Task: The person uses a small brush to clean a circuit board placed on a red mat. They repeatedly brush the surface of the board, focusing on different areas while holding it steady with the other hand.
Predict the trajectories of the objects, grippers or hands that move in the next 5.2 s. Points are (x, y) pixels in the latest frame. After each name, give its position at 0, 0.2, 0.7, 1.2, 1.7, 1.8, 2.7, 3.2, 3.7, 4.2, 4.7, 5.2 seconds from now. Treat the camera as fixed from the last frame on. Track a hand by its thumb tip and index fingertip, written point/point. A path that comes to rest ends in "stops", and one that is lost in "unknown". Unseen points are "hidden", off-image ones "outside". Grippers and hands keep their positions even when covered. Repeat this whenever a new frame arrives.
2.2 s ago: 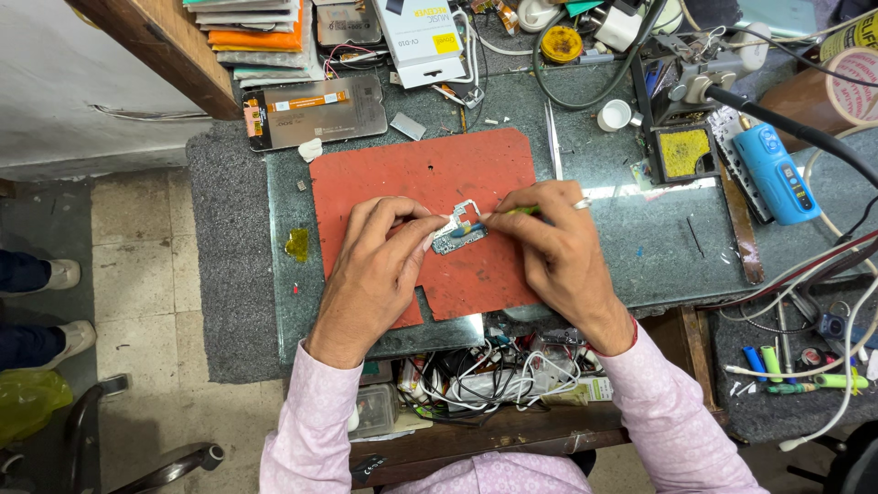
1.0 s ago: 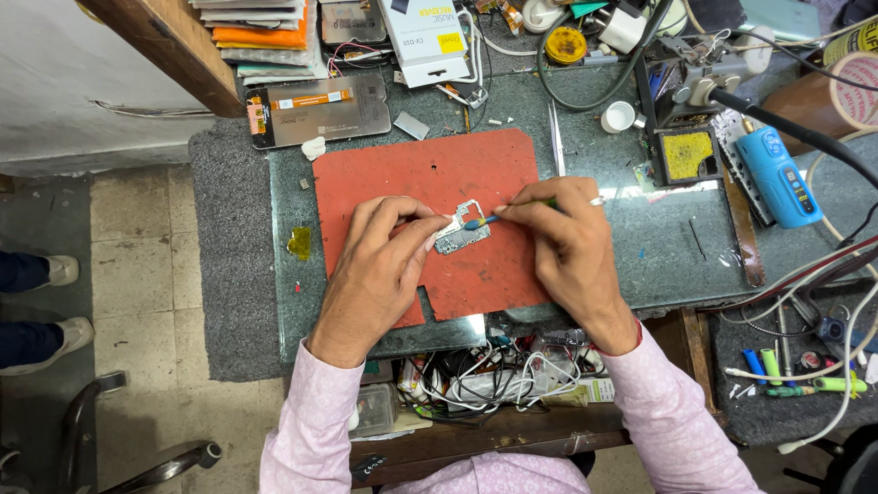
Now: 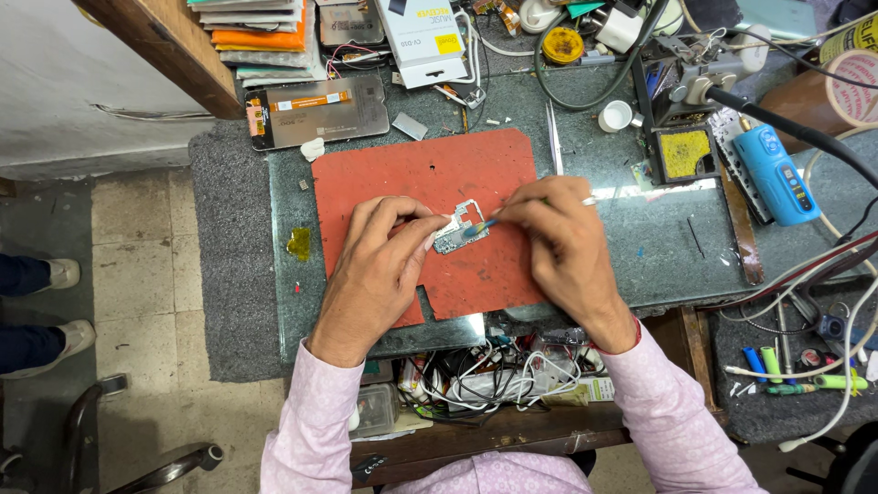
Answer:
small blue and green brush: (510, 215) (504, 218) (505, 220) (508, 220) (504, 220) (513, 212) (510, 212) (496, 221) (495, 223) (487, 230) stops
right hand: (533, 227)/(502, 215) (541, 229)/(506, 215) (540, 228)/(507, 218) (541, 226)/(509, 217) (535, 225)/(504, 215) (536, 223)/(504, 215) (532, 229)/(496, 219) (523, 235)/(488, 224) stops

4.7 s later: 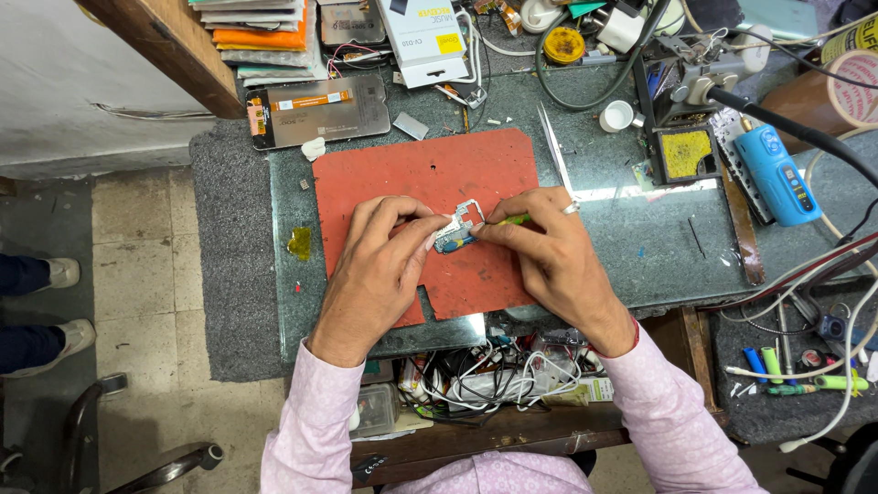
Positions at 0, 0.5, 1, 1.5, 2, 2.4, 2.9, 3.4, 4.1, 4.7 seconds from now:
right hand: (527, 235)/(491, 223) (525, 237)/(489, 223) (521, 233)/(486, 220) (517, 237)/(480, 225) (511, 243)/(472, 230) (512, 241)/(473, 230) (514, 241)/(474, 228) (514, 241)/(476, 231) (527, 238)/(486, 229) (525, 236)/(486, 226)

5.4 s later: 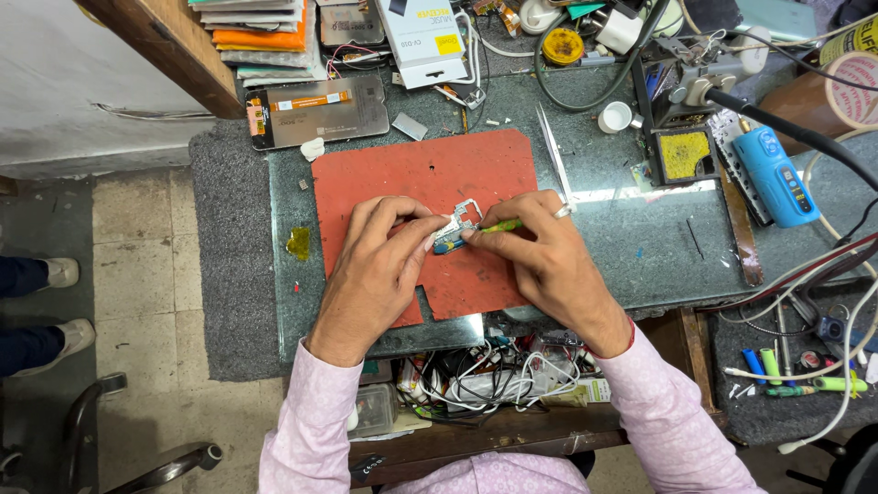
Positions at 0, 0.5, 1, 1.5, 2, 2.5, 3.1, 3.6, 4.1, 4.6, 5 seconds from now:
small blue and green brush: (479, 235) (501, 217) (484, 228) (502, 216) (508, 213) (494, 225) (505, 216) (492, 228) (491, 227) (494, 226) (506, 214)
right hand: (517, 239)/(480, 228) (523, 232)/(488, 221) (520, 236)/(483, 225) (533, 229)/(496, 217) stops

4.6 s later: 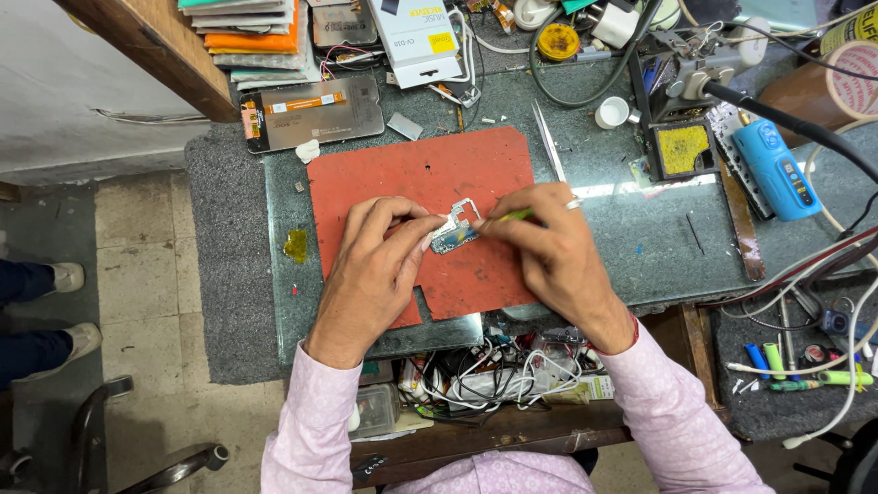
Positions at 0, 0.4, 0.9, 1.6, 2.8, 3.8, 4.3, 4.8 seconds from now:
small blue and green brush: (488, 225) (500, 213) (551, 242) (819, 425) (508, 231) (471, 249) stops
small phone circuit board: (457, 226) (456, 228) (511, 245) (805, 415) (462, 244) (449, 235) stops
left hand: (423, 248)/(439, 220) (424, 247)/(440, 219) (473, 258)/(495, 235) (777, 400)/(810, 400) (431, 258)/(447, 231) (443, 268)/(440, 248) stops
right hand: (524, 232)/(486, 219) (524, 230)/(487, 220) (586, 265)/(544, 239) (757, 383)/(737, 350) (531, 251)/(493, 237) unknown

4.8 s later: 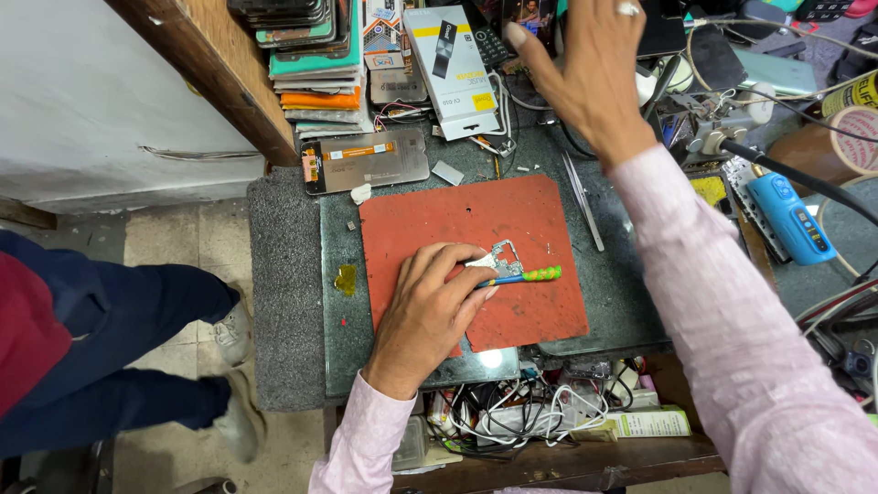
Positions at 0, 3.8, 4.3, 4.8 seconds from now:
right hand: (527, 41)/outside (532, 56)/(566, 11) (517, 35)/(543, 20) (548, 79)/(569, 60)

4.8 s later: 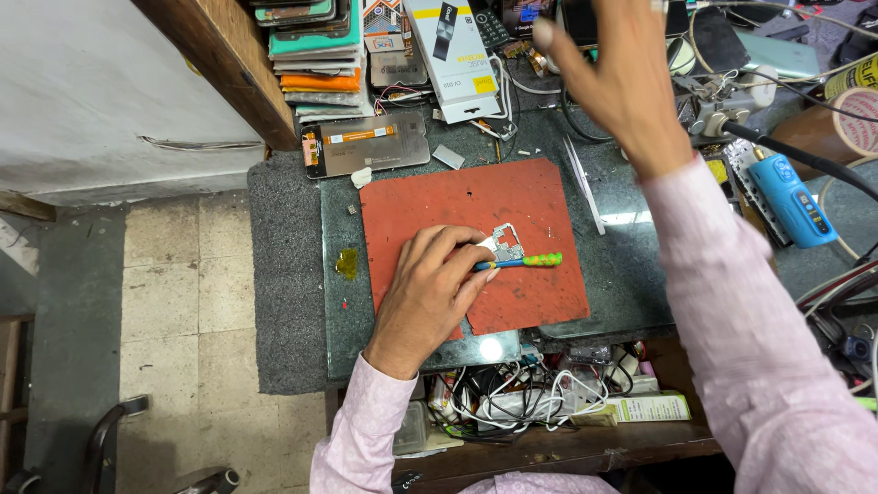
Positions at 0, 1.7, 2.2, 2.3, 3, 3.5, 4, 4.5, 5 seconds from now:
small blue and green brush: (519, 262) (519, 260) (518, 257) (516, 259) (519, 258) (526, 261) (546, 258) (529, 263) (536, 255)

